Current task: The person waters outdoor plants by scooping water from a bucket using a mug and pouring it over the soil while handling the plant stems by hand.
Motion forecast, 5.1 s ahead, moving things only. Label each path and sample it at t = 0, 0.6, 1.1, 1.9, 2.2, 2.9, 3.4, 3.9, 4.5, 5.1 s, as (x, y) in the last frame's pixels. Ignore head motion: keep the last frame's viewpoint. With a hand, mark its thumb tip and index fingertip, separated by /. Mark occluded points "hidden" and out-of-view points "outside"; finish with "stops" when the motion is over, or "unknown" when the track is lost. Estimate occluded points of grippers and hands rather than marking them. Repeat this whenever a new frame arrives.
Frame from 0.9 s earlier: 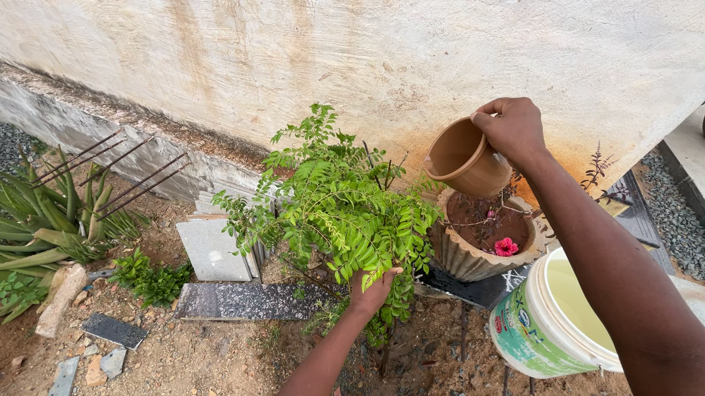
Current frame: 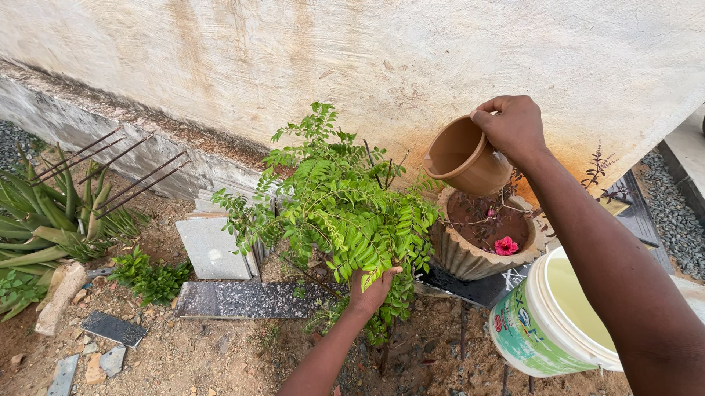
left hand: (398, 269)/(385, 279) (396, 274)/(386, 279) (400, 271)/(386, 276) (399, 275)/(384, 280) (398, 273)/(384, 277) (396, 273)/(377, 290) (396, 273)/(379, 283) stops

